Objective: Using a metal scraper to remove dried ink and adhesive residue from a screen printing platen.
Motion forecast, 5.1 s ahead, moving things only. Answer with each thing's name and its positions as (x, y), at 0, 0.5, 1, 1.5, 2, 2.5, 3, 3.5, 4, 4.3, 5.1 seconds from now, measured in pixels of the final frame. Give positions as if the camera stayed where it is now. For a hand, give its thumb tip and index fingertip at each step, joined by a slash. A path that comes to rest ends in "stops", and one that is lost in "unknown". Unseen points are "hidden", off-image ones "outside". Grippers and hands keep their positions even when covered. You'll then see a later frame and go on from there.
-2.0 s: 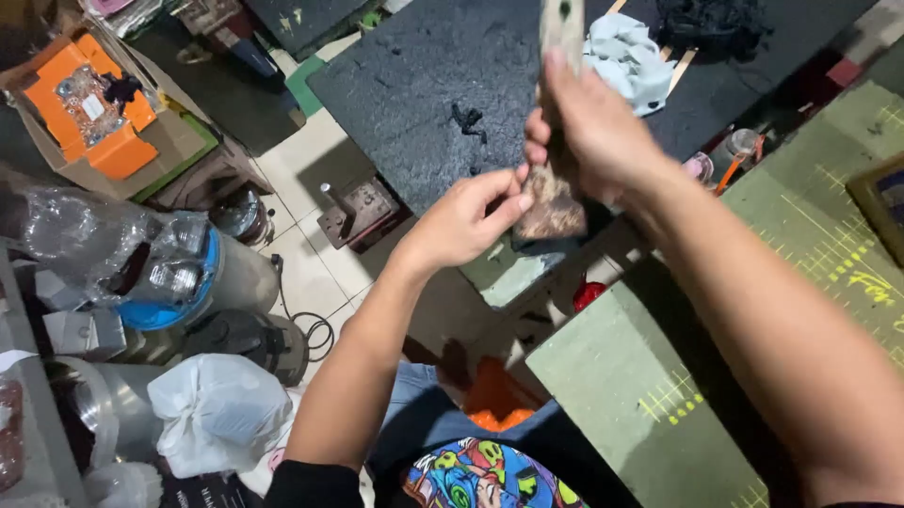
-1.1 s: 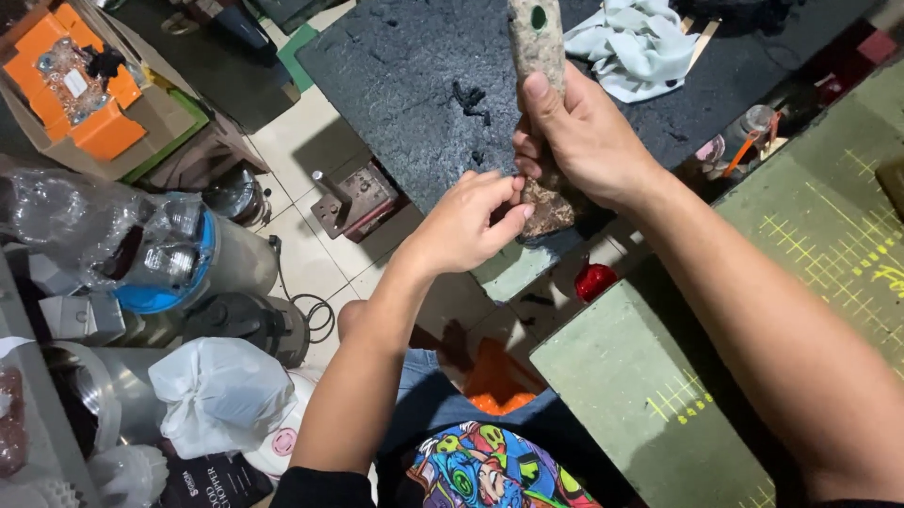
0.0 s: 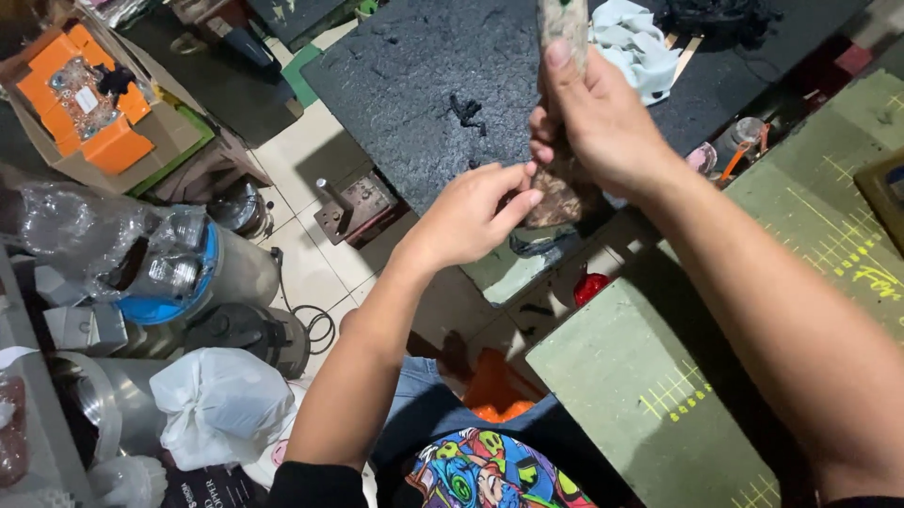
rusty metal scraper with worn handle: (559, 127) (536, 126) (522, 142) (555, 131) (573, 123) (565, 136) (571, 152) (543, 138) (528, 153) (522, 153) (544, 146)
left hand: (536, 193)/(509, 209) (515, 196)/(491, 215) (516, 223)/(497, 241) (536, 199)/(510, 223) (556, 195)/(534, 215) (550, 208)/(525, 227) (548, 222)/(519, 243) (534, 219)/(506, 237) (524, 234)/(501, 246) (519, 238)/(496, 252) (539, 232)/(511, 248)
right hand: (546, 49)/(544, 83) (516, 65)/(529, 103) (503, 98)/(517, 134) (537, 49)/(543, 98) (562, 56)/(570, 92) (559, 83)/(563, 119) (559, 87)/(555, 125) (527, 90)/(538, 119) (515, 118)/(529, 144) (505, 123)/(519, 151) (534, 114)/(544, 141)

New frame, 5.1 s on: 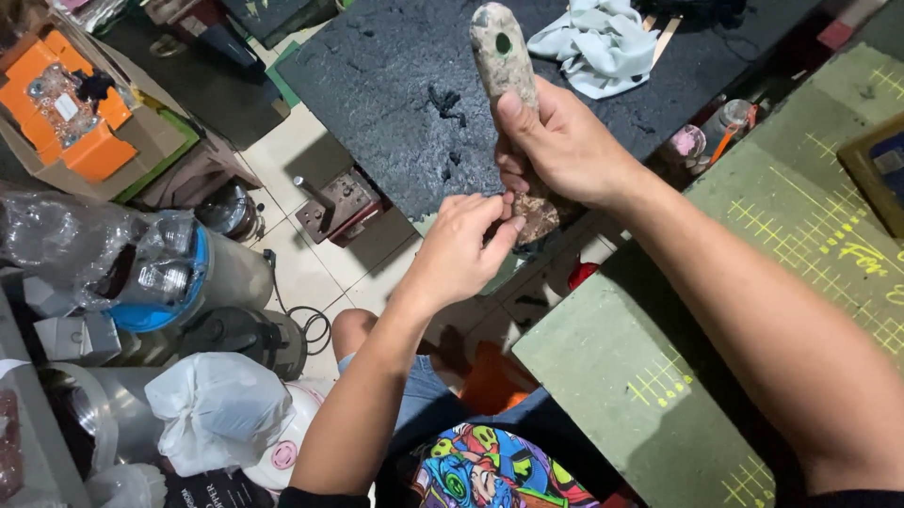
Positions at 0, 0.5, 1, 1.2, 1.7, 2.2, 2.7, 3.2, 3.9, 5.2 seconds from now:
rusty metal scraper with worn handle: (518, 134) (522, 148) (521, 130) (512, 137) (544, 144) (572, 115) (630, 94) (624, 68) (628, 70) (716, 113)
peeled strip of black ink residue: (531, 246) (531, 246) (531, 246) (531, 246) (531, 246) (513, 242) (492, 280) (449, 106) hidden hidden
left hand: (519, 222)/(492, 239) (510, 227)/(491, 242) (520, 211)/(509, 222) (516, 221)/(494, 238) (494, 191)/(476, 230) (509, 219)/(515, 218) (494, 259)/(507, 252) (451, 89)/(459, 83) (429, 110)/(425, 82) (622, 168)/(613, 170)
right hand: (502, 100)/(516, 128) (503, 96)/(499, 121) (498, 83)/(520, 116) (491, 99)/(509, 122) (542, 36)/(529, 87) outside/(570, 32) outside/(639, 3) outside (645, 27)/(645, 34) outside/(800, 18)

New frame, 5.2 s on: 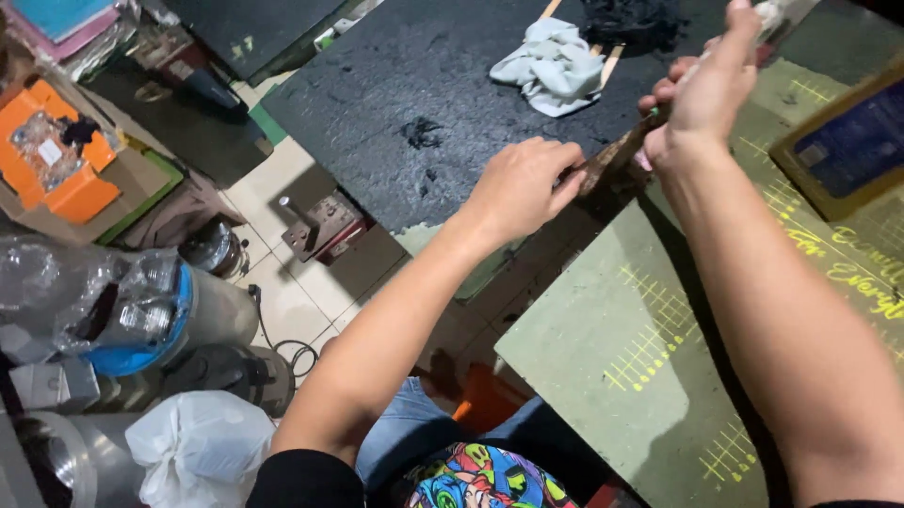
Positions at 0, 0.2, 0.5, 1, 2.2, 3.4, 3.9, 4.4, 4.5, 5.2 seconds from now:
rusty metal scraper with worn handle: (653, 121) (662, 111) (648, 134) (646, 115) (645, 163) (545, 241) (613, 153) (575, 188) (567, 189) (590, 151)
left hand: (578, 174)/(570, 177) (582, 177)/(570, 182) (577, 187)/(569, 190) (570, 178)/(557, 186) (562, 194)/(550, 201) (467, 286)/(453, 295) (467, 289)/(458, 246) (473, 304)/(465, 301) (472, 305)/(462, 304) (407, 146)/(407, 131)
right hand: (743, 8)/(713, 39) (707, 41)/(739, 14) (726, 53)/(717, 55) (669, 116)/(670, 80) (700, 137)/(716, 152) (569, 213)/(603, 212) (655, 151)/(687, 136) (609, 201)/(630, 176) (597, 204)/(626, 181) (601, 184)/(651, 170)

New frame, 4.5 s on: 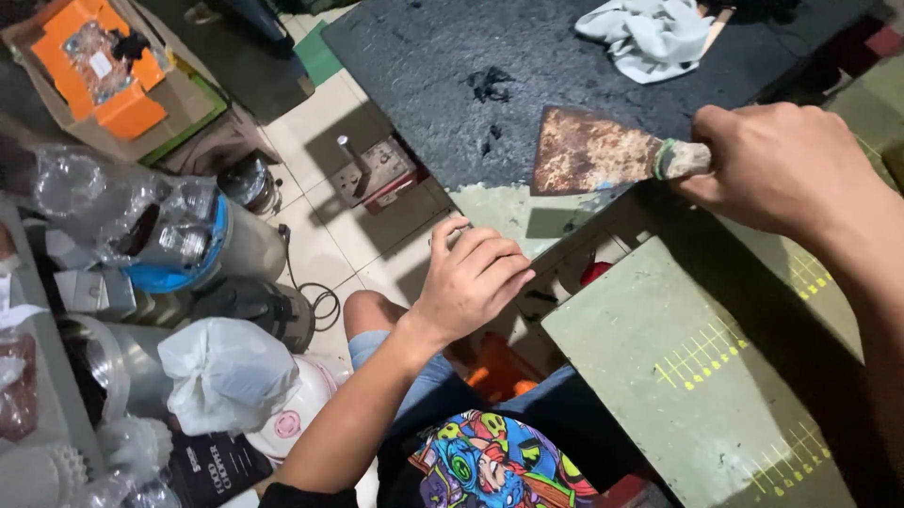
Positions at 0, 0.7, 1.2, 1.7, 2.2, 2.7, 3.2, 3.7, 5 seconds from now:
rusty metal scraper with worn handle: (653, 158) (687, 119) (667, 157) (525, 98) (383, 102) (388, 118) (407, 142) (426, 166) (637, 119)
left hand: (533, 267)/(522, 265) (495, 83)/(498, 66) (495, 106)/(517, 62) (470, 162)/(473, 155) (426, 160)/(420, 158) (426, 168)/(425, 167) (451, 198)/(445, 192) (468, 223)/(463, 215) (513, 270)/(508, 266)
right hand: (685, 179)/(723, 158) (693, 157)/(754, 149) (706, 205)/(703, 154) (573, 22)/(536, 10) (301, 63)/(298, 40) (313, 75)/(313, 37) (335, 110)/(350, 101) (350, 137)/(364, 121) (640, 63)/(644, 27)

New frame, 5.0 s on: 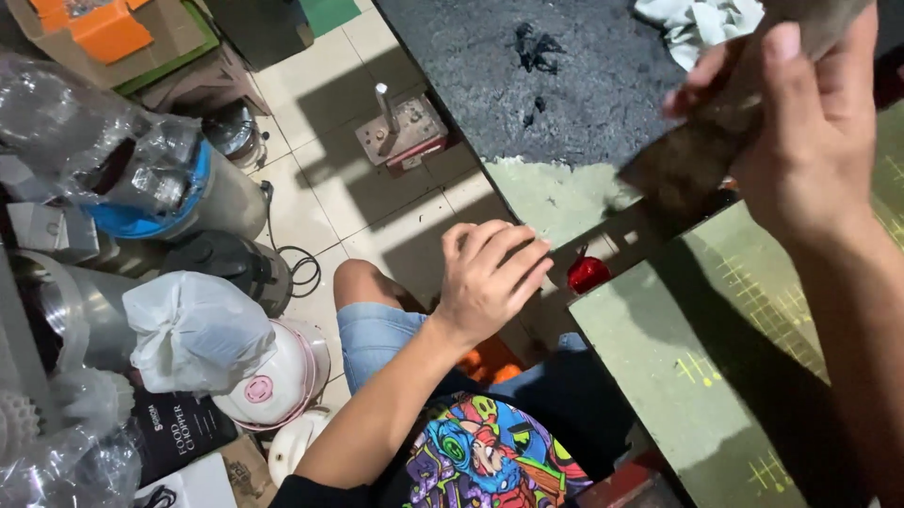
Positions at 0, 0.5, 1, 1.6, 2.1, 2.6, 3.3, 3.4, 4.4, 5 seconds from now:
rusty metal scraper with worn handle: (734, 110) (760, 225) (704, 239) (706, 231) (699, 235) (711, 213) (675, 245) (679, 252) (598, 231) (606, 227)
left hand: (548, 256)/(544, 251) (542, 254)/(543, 260) (540, 259)/(536, 261) (500, 223)/(486, 223) (512, 71)/(526, 43) (485, 128)/(454, 139) (631, 253)/(659, 228) (629, 251)/(658, 231) (565, 223)/(593, 212) (584, 233)/(605, 218)
right hand: (759, 48)/(764, 10) (771, 286)/(799, 228) (732, 317)/(733, 265) (739, 299)/(740, 246) (724, 303)/(726, 251) (751, 280)/(773, 217) (704, 312)/(725, 280) (697, 324)/(715, 269) (599, 276)/(620, 251) (599, 277)/(616, 255)

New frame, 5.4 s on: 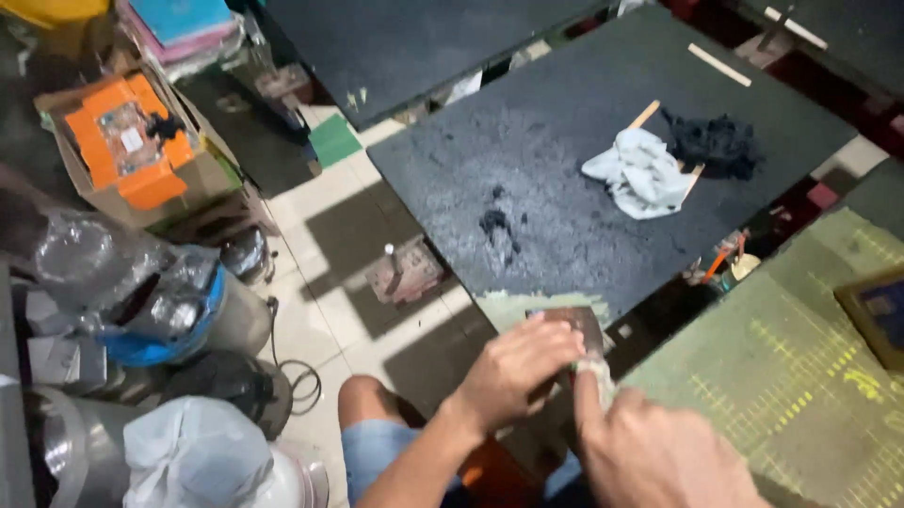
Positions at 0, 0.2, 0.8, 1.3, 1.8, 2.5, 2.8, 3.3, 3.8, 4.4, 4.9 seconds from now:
rusty metal scraper with worn handle: (589, 364) (587, 358) (576, 356) (573, 372) (555, 366) (640, 295) (678, 279) (653, 191) (598, 182) stops
left hand: (560, 365)/(581, 352) (559, 354)/(578, 349) (559, 360)/(569, 342) (554, 383)/(566, 360) (530, 373)/(547, 353) (527, 343)/(535, 306) (559, 353)/(569, 310) (562, 313)/(562, 261) (564, 217)/(566, 221) (568, 224)/(570, 213) (562, 222)/(566, 210)
right hand: (597, 420)/(594, 388) (599, 403)/(591, 374) (595, 409)/(577, 362) (583, 430)/(574, 377) (558, 422)/(551, 372) (655, 362)/(660, 311) (725, 330)/(737, 291) (710, 120)/(681, 116) (614, 87)/(597, 118) (581, 126)/(586, 158) (577, 127)/(581, 159)

